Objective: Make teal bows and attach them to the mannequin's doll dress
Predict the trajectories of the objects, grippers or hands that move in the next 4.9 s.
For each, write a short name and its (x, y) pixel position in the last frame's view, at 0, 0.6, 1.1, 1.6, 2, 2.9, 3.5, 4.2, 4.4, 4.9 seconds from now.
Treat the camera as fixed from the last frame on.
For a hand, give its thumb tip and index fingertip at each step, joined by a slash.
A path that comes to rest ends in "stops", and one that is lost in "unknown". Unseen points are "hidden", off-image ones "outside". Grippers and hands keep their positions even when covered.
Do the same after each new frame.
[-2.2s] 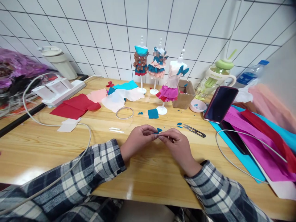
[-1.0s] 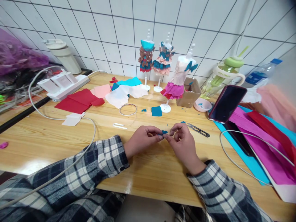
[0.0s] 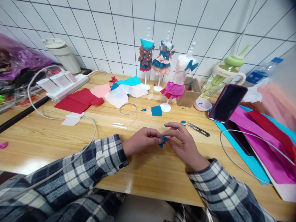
small teal fabric bow: (163, 141) (161, 145) (159, 140) (161, 134) (161, 132) (163, 136) (162, 128) (188, 82) (186, 78) (189, 77)
left hand: (164, 142)/(163, 143) (164, 144)/(161, 141) (156, 134)/(160, 130) (162, 133)/(159, 135) (165, 137)/(161, 133) (165, 138)/(162, 139) (163, 131)/(162, 135) (169, 102)/(165, 98) (170, 102)/(169, 104) (170, 103)/(169, 110)
right hand: (169, 138)/(163, 135) (166, 144)/(163, 142) (165, 139)/(163, 139) (165, 137)/(167, 126) (167, 133)/(167, 135) (166, 133)/(166, 135) (166, 131)/(166, 131) (197, 76)/(196, 76) (192, 74)/(198, 69) (192, 75)/(203, 71)

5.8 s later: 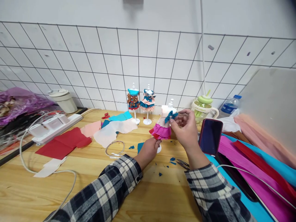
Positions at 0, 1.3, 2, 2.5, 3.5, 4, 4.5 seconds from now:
small teal fabric bow: (172, 116) (161, 117) stops
mini mannequin with magenta skirt: (164, 126) (156, 125) stops
small pale pink case: hidden hidden hidden (218, 163) (159, 182) (155, 180) (150, 179)
left hand: (160, 141)/(160, 146) (142, 181)/(147, 171) (140, 189)/(147, 174) (154, 195)/(157, 166) (159, 191)/(163, 176) (157, 180)/(164, 180) (155, 167)/(160, 165)
right hand: (171, 121)/(179, 113) (222, 162)/(213, 157) unknown

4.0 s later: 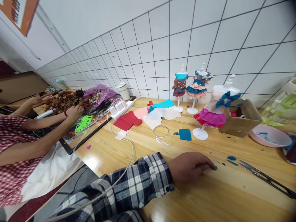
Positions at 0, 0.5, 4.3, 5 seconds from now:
small pale pink case: (207, 167) (201, 164) (199, 150) (197, 152)
left hand: (210, 168)/(218, 171) (209, 154)/(212, 154) (196, 138)/(200, 134) (194, 137)/(201, 135)

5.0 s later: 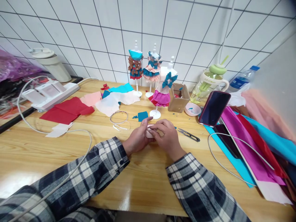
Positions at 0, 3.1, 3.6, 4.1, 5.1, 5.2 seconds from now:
teal fabric square: (143, 116) (143, 116) (143, 116) (142, 116) (149, 128) (149, 128)
left hand: (147, 119)/(154, 117) (165, 148)/(168, 147) (165, 148)/(167, 148) (144, 123)/(144, 121) (147, 138)/(150, 138) (146, 138)/(151, 138)

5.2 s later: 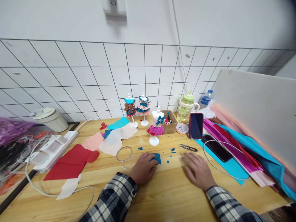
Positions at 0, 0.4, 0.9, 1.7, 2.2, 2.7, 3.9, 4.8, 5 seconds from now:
thin white tape roll: (124, 154) (124, 154) (125, 153) (148, 163) (148, 170) (147, 172) (152, 171) stops
left hand: (155, 168)/(159, 166) (156, 169)/(159, 163) (132, 160)/(130, 153) (157, 169)/(154, 163) (157, 170)/(156, 162) (154, 167)/(158, 169) (161, 176)/(162, 163) (165, 187)/(162, 164) (165, 187)/(162, 162)
right hand: (185, 168)/(181, 158) (178, 158)/(174, 151) (184, 162)/(179, 159) (159, 165)/(157, 165) (159, 172)/(159, 176) (159, 172)/(158, 176) (162, 173)/(158, 173) (163, 179)/(157, 171) (161, 180)/(158, 172)

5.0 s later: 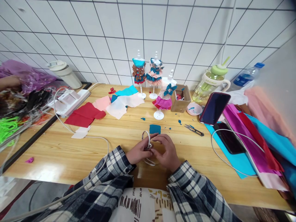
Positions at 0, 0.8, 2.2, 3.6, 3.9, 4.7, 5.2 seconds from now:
thin white tape roll: (146, 139) (147, 137) (150, 137) (152, 138) stops
black thread snips: (195, 130) (195, 130) (191, 128) (159, 142) stops
left hand: (155, 155)/(159, 135) (154, 146)/(156, 149) (149, 138)/(152, 137) (152, 140)/(154, 139) stops
right hand: (153, 149)/(152, 141) (160, 143)/(158, 144) (188, 131)/(187, 125) (159, 143)/(156, 142) stops

